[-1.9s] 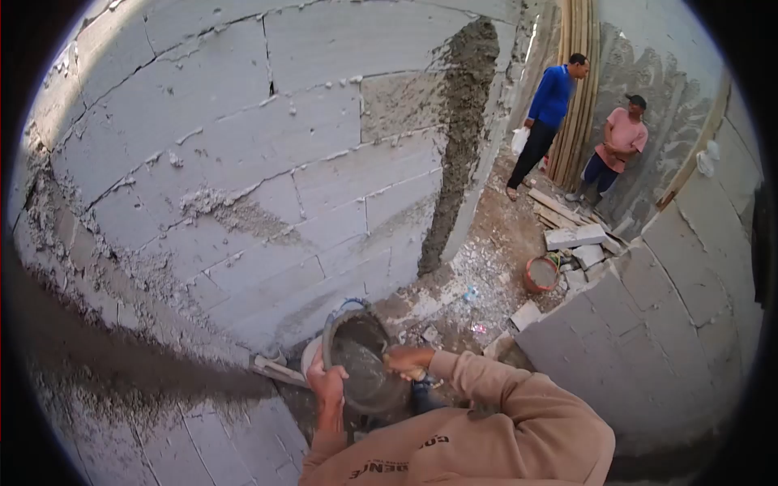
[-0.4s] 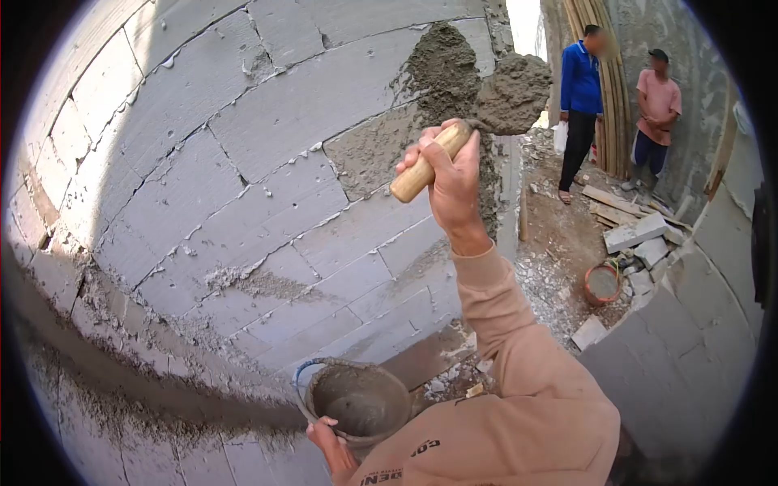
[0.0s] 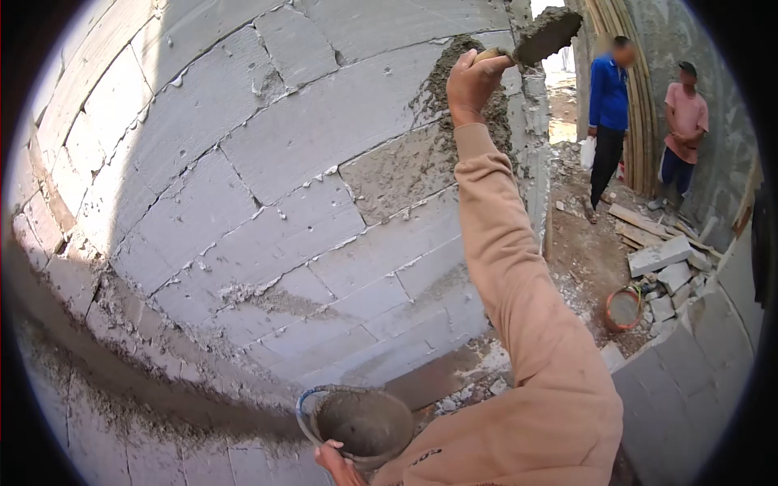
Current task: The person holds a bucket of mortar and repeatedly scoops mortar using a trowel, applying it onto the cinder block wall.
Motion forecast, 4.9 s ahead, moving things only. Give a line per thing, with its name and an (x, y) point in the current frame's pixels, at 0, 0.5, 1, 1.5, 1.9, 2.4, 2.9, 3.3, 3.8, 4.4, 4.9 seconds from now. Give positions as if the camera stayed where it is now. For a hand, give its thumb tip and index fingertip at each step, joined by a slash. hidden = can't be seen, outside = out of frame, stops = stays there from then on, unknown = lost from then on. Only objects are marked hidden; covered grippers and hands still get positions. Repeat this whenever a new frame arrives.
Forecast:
mortar bucket with blue handle: (362, 425) (370, 422) (387, 418) (360, 441) (347, 444) (355, 425) (359, 409) (361, 408) (361, 414) (344, 432) (355, 405)
wooden-handled trowel: (513, 57) (447, 72) (404, 406) (387, 459) (368, 468) (383, 352) (518, 36) (363, 82) (381, 427) (359, 455) (379, 337)
left hand: (335, 443)/(328, 438) (343, 443)/(338, 442) (360, 433)/(353, 418) (343, 444)/(343, 423) (327, 450)/(327, 433) (326, 439)/(319, 421) (328, 419)/(329, 425) (333, 423)/(328, 419) (338, 428)/(337, 407) (323, 434)/(324, 418) (326, 417)/(322, 404)
right hand: (469, 51)/(492, 53) (421, 93)/(432, 90) (417, 413)/(423, 415) (393, 467)/(393, 467) (381, 474)/(374, 475) (394, 384)/(381, 367) (460, 31)/(488, 32) (365, 127)/(376, 106) (390, 444)/(398, 443) (374, 461)/(365, 462) (398, 366)/(381, 351)

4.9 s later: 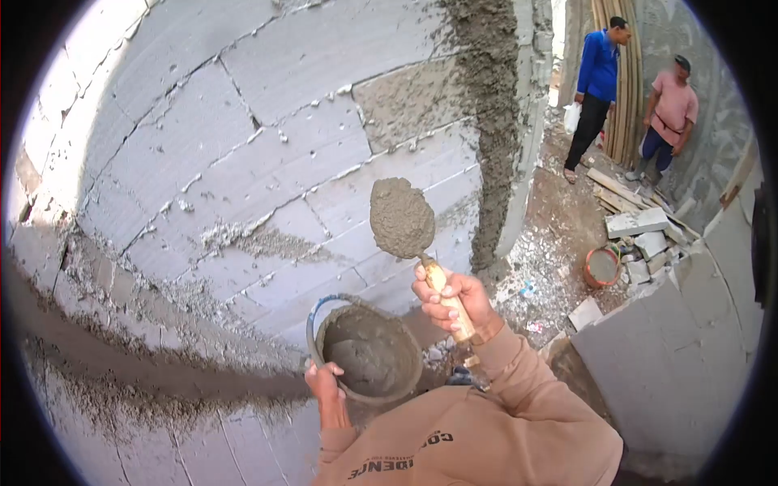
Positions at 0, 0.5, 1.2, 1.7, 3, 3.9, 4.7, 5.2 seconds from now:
mortar bucket with blue handle: (367, 352) (359, 346) (376, 347) (383, 375) (445, 317) (428, 320) (423, 332) (409, 344)
wooden-handled trowel: (424, 258) outside (384, 265) (405, 399) (470, 337) (574, 22) outside outside
left hand: (336, 369)/(329, 355) (335, 365)/(334, 381) (345, 369)/(333, 363) (358, 387)/(352, 366) (417, 336)/(408, 319) (395, 340)/(387, 339) (393, 358)/(380, 354) (386, 365)/(372, 362)
right hand: (449, 289)/(425, 275) outside (413, 292)/(405, 284) (425, 400)/(407, 406) (490, 337)/(480, 344) (544, 16)/(558, 17) outside outside

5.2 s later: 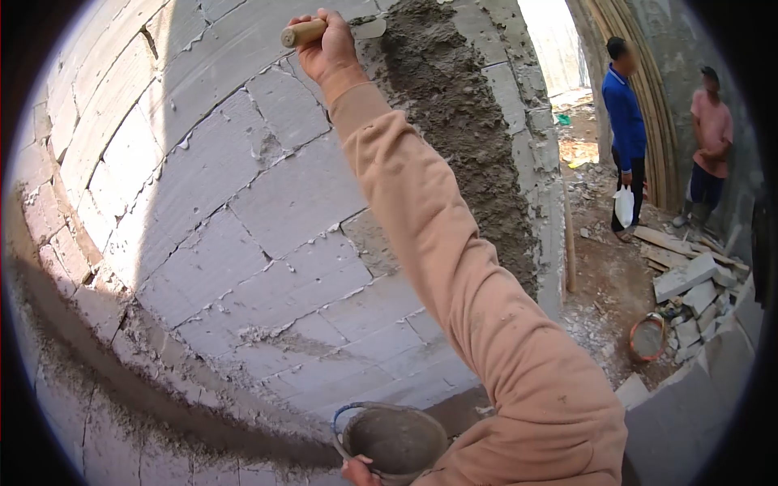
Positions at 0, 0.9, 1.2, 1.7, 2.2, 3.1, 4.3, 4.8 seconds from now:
mortar bucket with blue handle: (393, 442) (402, 433) (404, 432) (399, 433) (408, 433) (387, 481) (355, 483) (373, 444)
wooden-handled trowel: (346, 26) (423, 101) (456, 95) (366, 20) (446, 23) (392, 469) outside (401, 283)
left hand: (366, 456)/(357, 451) (372, 451)/(364, 445) (371, 448)/(365, 447) (367, 448)/(363, 447) (379, 451)/(372, 449) outside/(364, 468) outside/(329, 477) (341, 457)/(334, 441)
right hand: (322, 13)/(321, 14) (403, 132)/(414, 121) (426, 84)/(434, 88) (332, 8)/(343, 12) outside (407, 485)/(406, 476) outside (385, 329)/(389, 299)

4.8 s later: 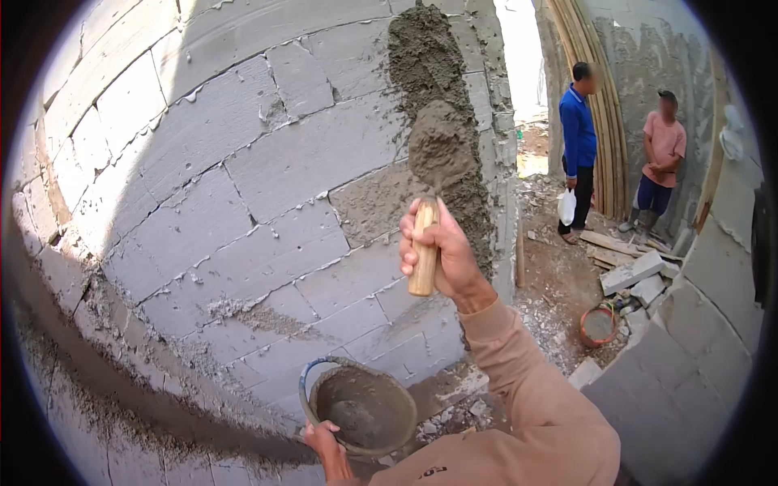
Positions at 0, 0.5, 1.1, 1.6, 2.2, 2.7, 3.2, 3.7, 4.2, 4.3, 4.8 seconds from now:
mortar bucket with blue handle: (362, 411) (364, 398) (365, 412) (369, 443) (370, 424) (356, 398) (371, 378) (403, 387) (432, 441) (441, 453) outside
wooden-handled trowel: (433, 197) outside (358, 352) (401, 446) (387, 404) (510, 70) (416, 39) (489, 438) outside outside outside
left hand: (331, 427)/(321, 412) (321, 415)/(329, 419) (337, 433)/(321, 423) (344, 457)/(340, 439) (338, 435)/(330, 419) (334, 419)/(336, 435) (345, 390)/(341, 391) (372, 386)/(369, 382) (414, 425)/(415, 418) (421, 436)/(424, 430) outside/(456, 485)
right hand: (419, 235)/(419, 214) outside (396, 356)/(385, 355) (408, 463)/(411, 464) (410, 415)/(392, 416) (460, 69)/(480, 67) (409, 67)/(414, 58) (484, 452)/(489, 445) outside outside outside

